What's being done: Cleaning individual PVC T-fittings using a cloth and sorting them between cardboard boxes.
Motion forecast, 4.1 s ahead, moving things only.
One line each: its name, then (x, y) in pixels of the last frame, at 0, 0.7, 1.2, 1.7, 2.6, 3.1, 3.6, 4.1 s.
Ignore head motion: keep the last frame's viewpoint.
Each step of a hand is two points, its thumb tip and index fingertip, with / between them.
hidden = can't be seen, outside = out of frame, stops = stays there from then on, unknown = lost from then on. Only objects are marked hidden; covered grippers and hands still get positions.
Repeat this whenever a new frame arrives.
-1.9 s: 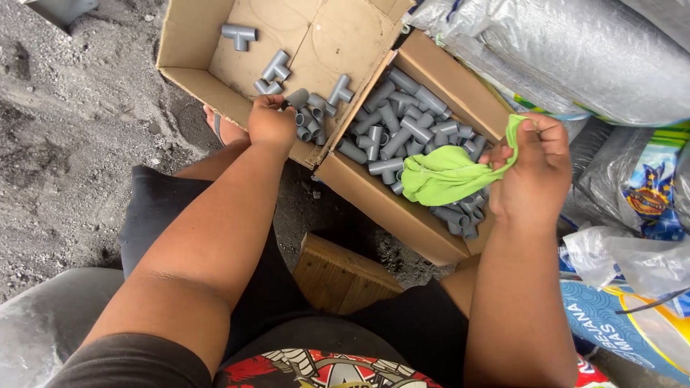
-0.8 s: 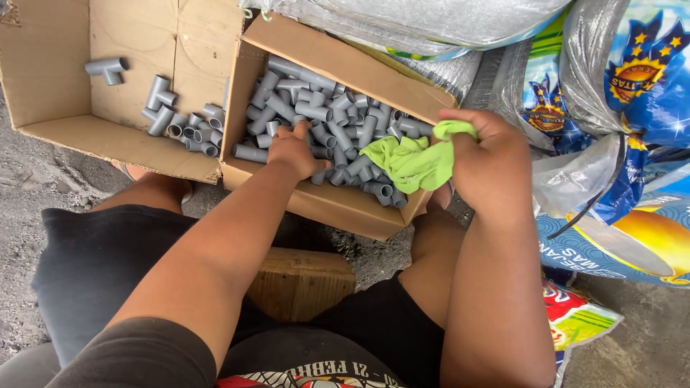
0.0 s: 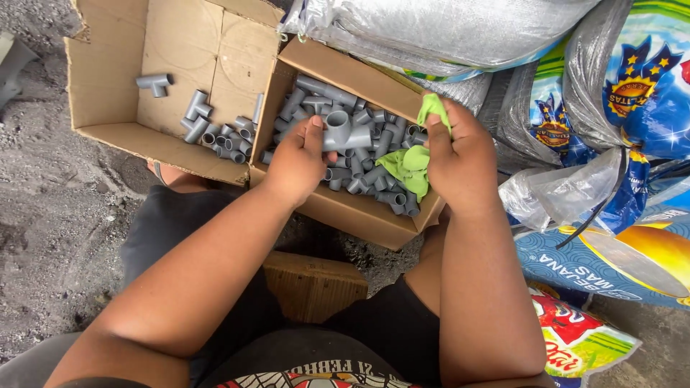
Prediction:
green cloth: (413, 162) (372, 112) (357, 105) (336, 126) (350, 110) (353, 122) stops
gray PVC T-fitting: (343, 133) (343, 110) (324, 108) (322, 95) (323, 107) (328, 100) (330, 99) (326, 103)
left hand: (314, 119)/(334, 138) (328, 104)/(345, 120) (309, 101)/(321, 124) (311, 103)/(315, 109) (324, 112)/(319, 99) (320, 105)/(309, 84) (316, 103)/(313, 74) (314, 101)/(317, 81)
right hand: (440, 118)/(425, 98) (371, 108)/(370, 94) (355, 100)/(357, 88) (312, 120)/(319, 111) (357, 90)/(345, 99) (366, 91)/(349, 100) (366, 86)/(348, 102) (359, 88)/(342, 106)

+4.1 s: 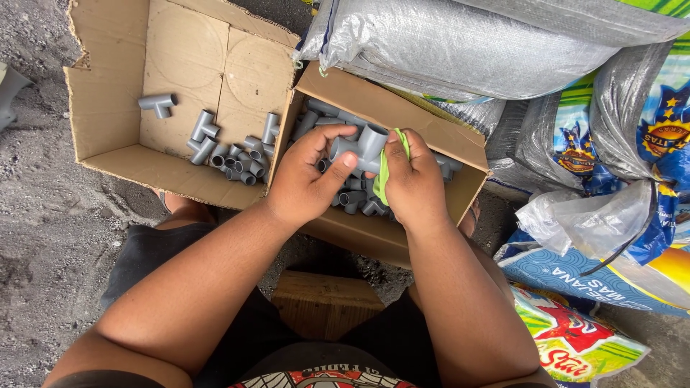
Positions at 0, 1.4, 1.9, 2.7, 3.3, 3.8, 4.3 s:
green cloth: (387, 172) (377, 156) (371, 174) (359, 176) (366, 176) stops
gray PVC T-fitting: (361, 150) (349, 146) (342, 141) (335, 147) (348, 134) (350, 156) (342, 162)
left hand: (351, 152)/(353, 129) (338, 145)/(350, 113) (332, 135)/(346, 108) (327, 130)/(343, 141) (342, 137)/(348, 149) (352, 176)/(351, 134) (351, 180)/(348, 137)
right hand: (396, 133)/(376, 150) (374, 148)/(370, 134) (353, 161)/(348, 152) (369, 146)/(367, 138) (359, 157)/(352, 146) (368, 154)/(366, 146) (369, 155)/(365, 147)

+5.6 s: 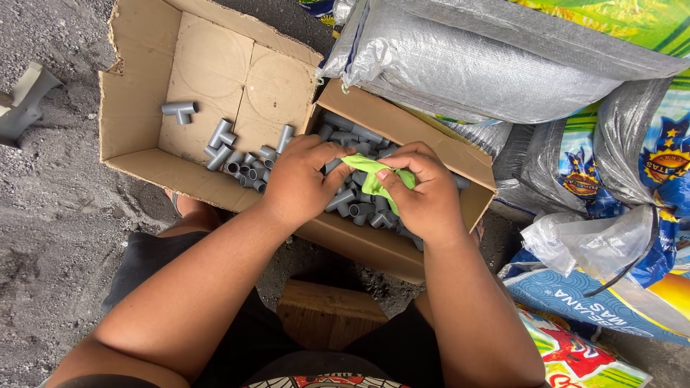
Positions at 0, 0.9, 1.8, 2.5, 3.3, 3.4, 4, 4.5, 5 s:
green cloth: (375, 175) (369, 155) (358, 173) (376, 158) (410, 184) (411, 187) (401, 199) (402, 197) (386, 179)
gray PVC T-fitting: (340, 165) (353, 160) (370, 148) (358, 158) (362, 171) (365, 168) (339, 176) (346, 183) (335, 169)
left hand: (351, 159)/(352, 151) (367, 169)/(355, 138) (353, 175)/(344, 156) (354, 176)/(357, 165) (367, 179)/(374, 158) (368, 178)/(377, 156) (339, 147)/(351, 154) (357, 159)/(361, 166) (342, 154)/(340, 158)
right hand: (384, 166)/(383, 159) (381, 167)/(380, 132) (356, 179)/(355, 156) (380, 163)/(383, 138) (383, 155)/(363, 179) (385, 162)/(369, 188) (355, 197)/(349, 183) (356, 189)/(347, 182) (393, 179)/(381, 150)

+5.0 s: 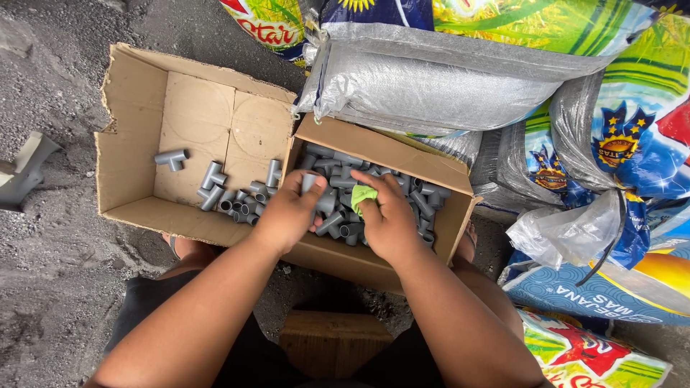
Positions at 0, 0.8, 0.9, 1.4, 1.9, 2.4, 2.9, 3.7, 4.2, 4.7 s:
green cloth: (363, 197) (360, 216) (356, 209) (362, 217) (373, 241) (377, 260) (374, 244) (370, 241) (363, 200) (368, 181)
gray PVC T-fitting: (317, 194) (333, 216) (335, 215) (342, 228) (343, 246) (355, 257) (337, 233) (348, 226) (347, 198) (349, 158)
left hand: (322, 180)/(322, 184) (331, 210)/(338, 183) (332, 213)/(337, 189) (344, 244)/(340, 204) (358, 252)/(353, 219) (362, 265)/(365, 232) (341, 236)/(342, 205) (351, 223)/(355, 191) (349, 209)/(346, 168) (348, 178)/(335, 157)
right hand: (370, 196)/(356, 172) (339, 217)/(343, 206) (344, 212)/(350, 201) (365, 222)/(358, 209) (361, 247)/(358, 231) (349, 286)/(355, 256) outside (374, 236)/(387, 206) (362, 197)/(364, 173) (356, 182)/(359, 168)

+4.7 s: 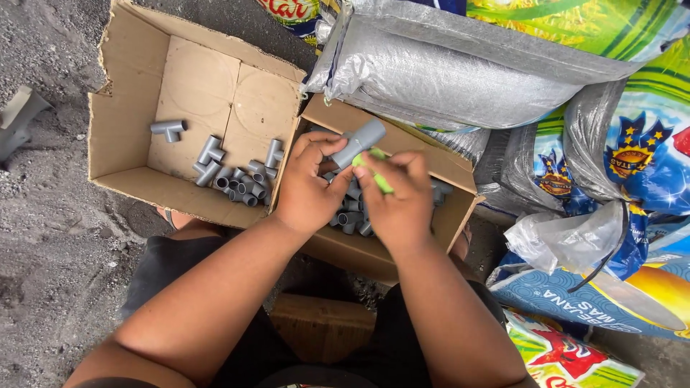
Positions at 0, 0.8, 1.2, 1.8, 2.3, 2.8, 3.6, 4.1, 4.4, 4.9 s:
green cloth: (374, 170) (381, 168) (370, 170) (368, 171) (365, 171) (373, 190) (361, 187) (370, 192) (367, 187) (369, 184)
gray PVC T-fitting: (357, 144) (368, 158) (356, 153) (353, 152) (351, 148) (343, 153) (342, 153) (352, 166) (350, 161) (354, 169)
left hand: (354, 165)/(343, 142) (364, 173)/(356, 149) (343, 153)/(340, 141) (345, 154)/(334, 151) (356, 163)/(339, 140) (354, 170)/(343, 148) (345, 175)/(342, 150) (354, 187)/(357, 162) (351, 176)/(351, 160) (359, 174)/(353, 160)
right hand: (362, 170)/(367, 156) (377, 171)/(375, 149) (366, 172)/(363, 153) (360, 175)/(360, 157) (353, 188)/(367, 147) (348, 206)/(359, 146) (375, 164)/(370, 138) (382, 164)/(376, 145) (374, 167)/(395, 131) (376, 167)/(369, 152)

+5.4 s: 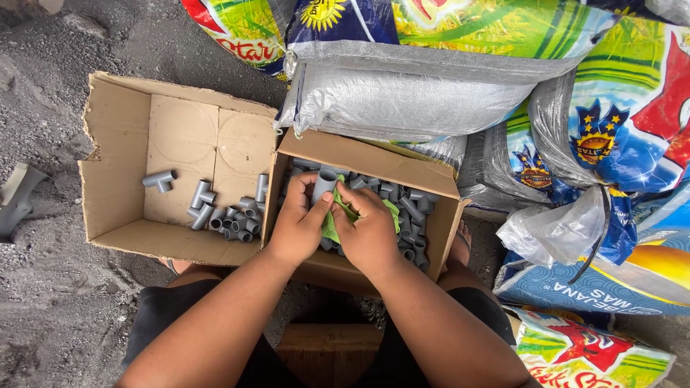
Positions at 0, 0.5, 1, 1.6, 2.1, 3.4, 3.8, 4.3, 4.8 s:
green cloth: (350, 216) (343, 213) (342, 203) (343, 215) (354, 218) stops
gray PVC T-fitting: (325, 189) (333, 186) (330, 191) (333, 187) (333, 184) (337, 205) (338, 210) (337, 211) (334, 193)
left hand: (325, 195)/(322, 181) (323, 188)/(333, 171) (331, 199)/(330, 179) (334, 199)/(324, 181) (334, 197)/(324, 182) (340, 218)/(349, 217) (331, 213)/(342, 212) (326, 209)/(341, 196) (344, 205)/(334, 182)
right hand: (340, 207)/(340, 183) (349, 200)/(341, 192) (348, 197)/(342, 186) (349, 196)/(341, 177) (362, 178)/(355, 164) (351, 190)/(343, 179) (349, 192)/(346, 170) (348, 198)/(343, 190) (352, 186)/(345, 174)

